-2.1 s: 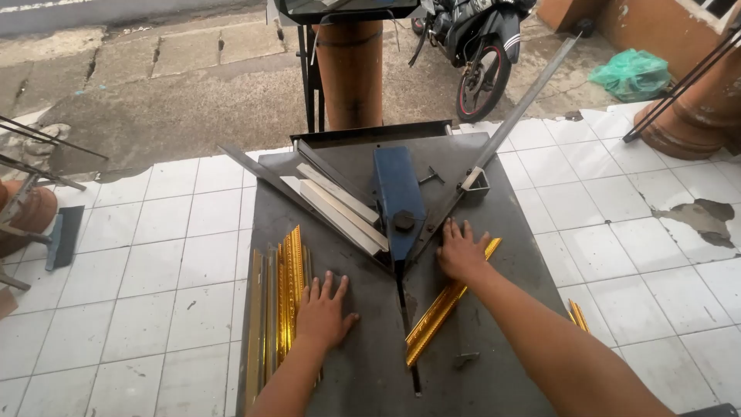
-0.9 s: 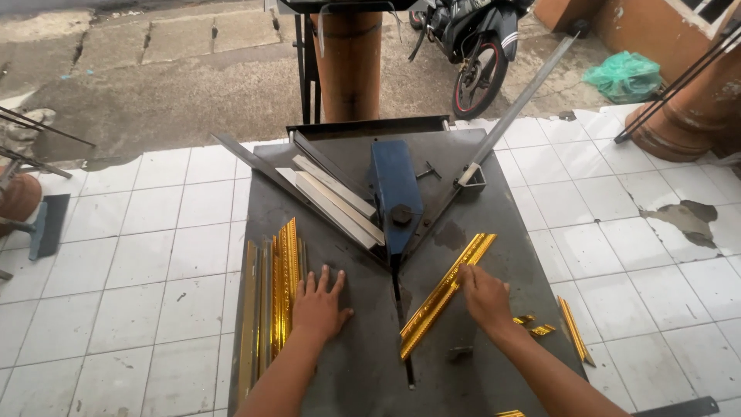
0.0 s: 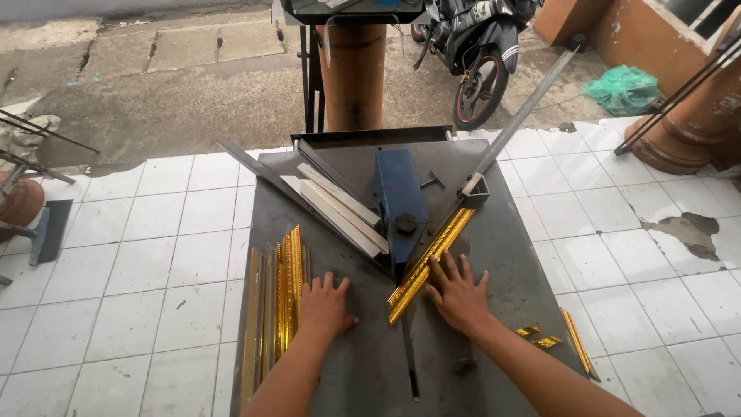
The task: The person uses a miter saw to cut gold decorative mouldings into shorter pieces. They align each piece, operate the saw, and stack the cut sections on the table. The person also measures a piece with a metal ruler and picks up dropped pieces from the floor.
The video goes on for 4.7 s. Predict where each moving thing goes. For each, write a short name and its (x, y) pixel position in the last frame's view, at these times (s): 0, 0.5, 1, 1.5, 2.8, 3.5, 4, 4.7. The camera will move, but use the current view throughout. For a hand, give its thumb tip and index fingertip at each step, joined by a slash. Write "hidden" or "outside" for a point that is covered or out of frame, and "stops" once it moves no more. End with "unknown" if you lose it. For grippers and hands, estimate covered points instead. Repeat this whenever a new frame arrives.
pair of gold moulding strips: (432, 263) (438, 254) (437, 249) (432, 225) (368, 287) hidden hidden hidden
pair of gold moulding strips: outside outside outside outside outside outside outside (357, 310)
bundle of long gold mouldings: (276, 310) (276, 310) (276, 310) (276, 310) (271, 322) stops
miter saw sliding table with blue guard: (395, 280) (395, 280) (394, 274) (391, 243) (396, 282) stops
left hand: (356, 322)/(346, 282) (356, 322)/(346, 281) (355, 312)/(347, 275) (353, 280)/(345, 246) (285, 321)/(295, 349) (268, 318)/(263, 311) (360, 287)/(407, 297) (386, 331)/(383, 333)
right hand: (426, 286)/(430, 257) (428, 280)/(429, 259) (449, 276)/(428, 254) (444, 248)/(423, 227) (378, 317)/(382, 293) (305, 330)/(310, 317) (415, 350)/(406, 313) (400, 341)/(397, 324)

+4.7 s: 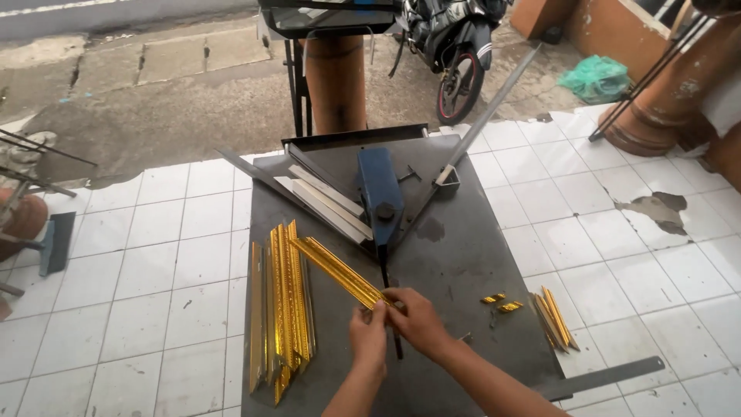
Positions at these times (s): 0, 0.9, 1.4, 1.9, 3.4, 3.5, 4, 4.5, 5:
pair of gold moulding strips: (344, 276) (337, 249) (335, 247) (336, 246) (337, 252) (340, 261) (359, 250) (374, 243) (426, 257)
left hand: (373, 300)/(372, 303) (371, 291)/(358, 260) (372, 291)/(360, 257) (370, 293)/(356, 256) (356, 284)/(360, 259) (351, 287)/(364, 262) (388, 262)/(385, 260) (406, 246)/(409, 238) (406, 295)/(398, 308)
right hand: (385, 308)/(384, 295) (425, 265)/(426, 251) (425, 265)/(429, 243) (426, 264)/(429, 244) (425, 266)/(429, 244) (426, 270)/(431, 248) (411, 275)/(406, 274) (436, 262)/(433, 264) (439, 241)/(434, 252)

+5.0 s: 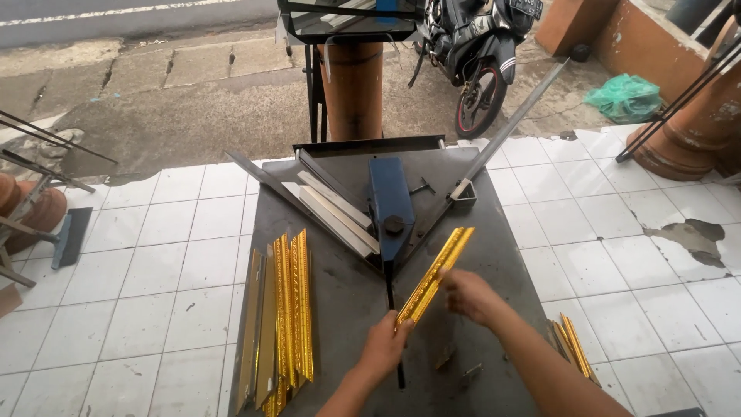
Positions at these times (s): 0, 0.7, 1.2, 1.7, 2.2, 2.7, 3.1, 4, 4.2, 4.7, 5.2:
pair of gold moulding strips: (434, 279) (420, 276) (420, 266) (424, 261) (426, 257) (425, 257) (427, 258) (419, 228) (419, 228) (425, 258) (426, 252)
miter saw sliding table with blue guard: (389, 279) (389, 279) (389, 279) (389, 279) (389, 279) (389, 279) (389, 279) (385, 244) (384, 244) (389, 278) (383, 274)
left hand: (410, 321)/(401, 334) (352, 309)/(351, 277) (347, 311)/(349, 280) (347, 312)/(349, 281) (346, 311)/(349, 280) (349, 311)/(351, 277) (347, 312)/(350, 281) (345, 273)/(349, 246) (346, 275)/(349, 249) (357, 312)/(355, 279) (421, 375)/(435, 342)
right hand: (449, 262)/(443, 274) (408, 294)/(418, 265) (420, 283)/(420, 257) (429, 276)/(426, 251) (424, 278)/(424, 252) (415, 294)/(412, 263) (423, 288)/(415, 263) (421, 250)/(412, 233) (421, 253)/(413, 235) (429, 287)/(418, 264) (444, 381)/(440, 341)

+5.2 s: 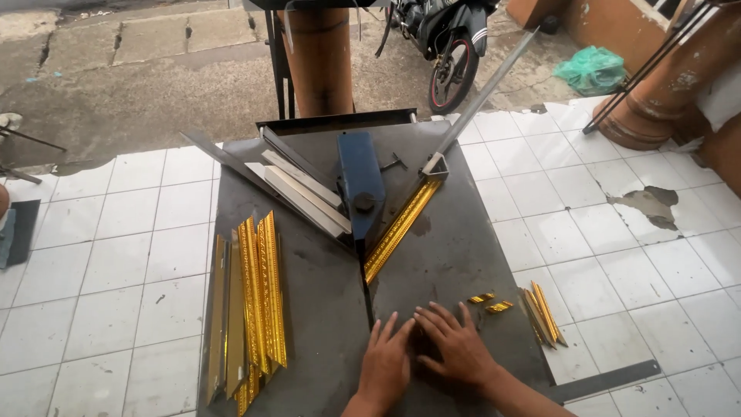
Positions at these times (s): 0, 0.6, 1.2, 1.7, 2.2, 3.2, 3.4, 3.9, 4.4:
pair of gold moulding strips: (402, 229) (402, 229) (402, 229) (402, 229) (402, 229) (399, 270) (350, 276) hidden hidden
bundle of long gold mouldings: (247, 307) (247, 307) (247, 307) (247, 307) (247, 307) (247, 307) (247, 304) (263, 293) (280, 305)
small gold moulding offcuts: (491, 303) (465, 339) (496, 298) (520, 199) (453, 216) hidden hidden hidden hidden
left hand: (397, 351)/(410, 318) (430, 372)/(434, 343) (474, 324)/(480, 305) (494, 215)/(494, 210) (503, 209)/(500, 209) (346, 285)/(360, 282) (260, 288)/(261, 288) (249, 284)/(219, 300) (261, 276)/(238, 306)
right hand: (420, 355)/(415, 316) (441, 353)/(440, 318) (477, 302)/(474, 298) (498, 187)/(489, 198) (445, 231)/(445, 227) (430, 264)/(429, 249) (380, 293)/(377, 281) (255, 274)/(276, 266) (257, 289)/(277, 285)

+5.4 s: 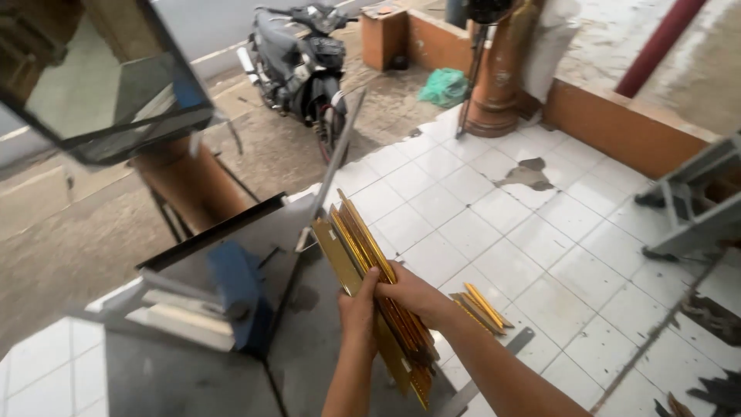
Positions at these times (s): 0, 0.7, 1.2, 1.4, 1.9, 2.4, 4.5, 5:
bundle of long gold mouldings: (375, 299) (680, 243) (726, 204) (730, 190) (678, 197) (618, 224) (597, 242) (597, 242)
left hand: (374, 268)/(358, 279) (736, 209)/(668, 228) outside/(712, 188) outside/(713, 178) (697, 180)/(673, 190) (633, 210)/(610, 222) unknown
right hand: (363, 282)/(368, 270) (694, 224)/(685, 217) outside/(728, 186) outside/(729, 173) (687, 192)/(684, 191) (625, 223)/(624, 222) unknown

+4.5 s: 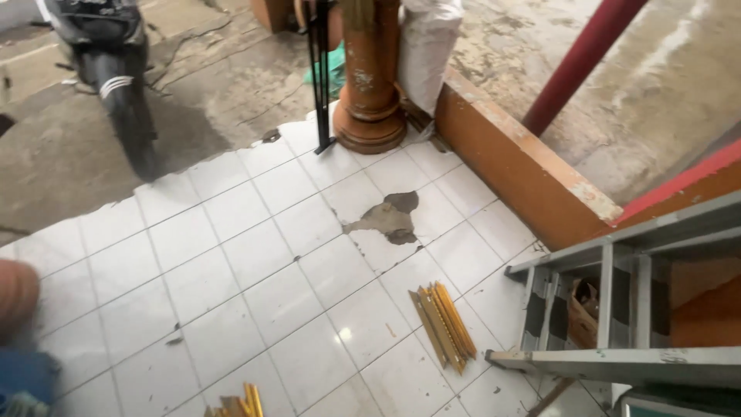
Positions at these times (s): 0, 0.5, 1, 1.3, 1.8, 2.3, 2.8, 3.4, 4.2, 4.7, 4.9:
bundle of short gold mouldings: (237, 404) (237, 404) (237, 404) outside outside outside outside outside outside outside outside

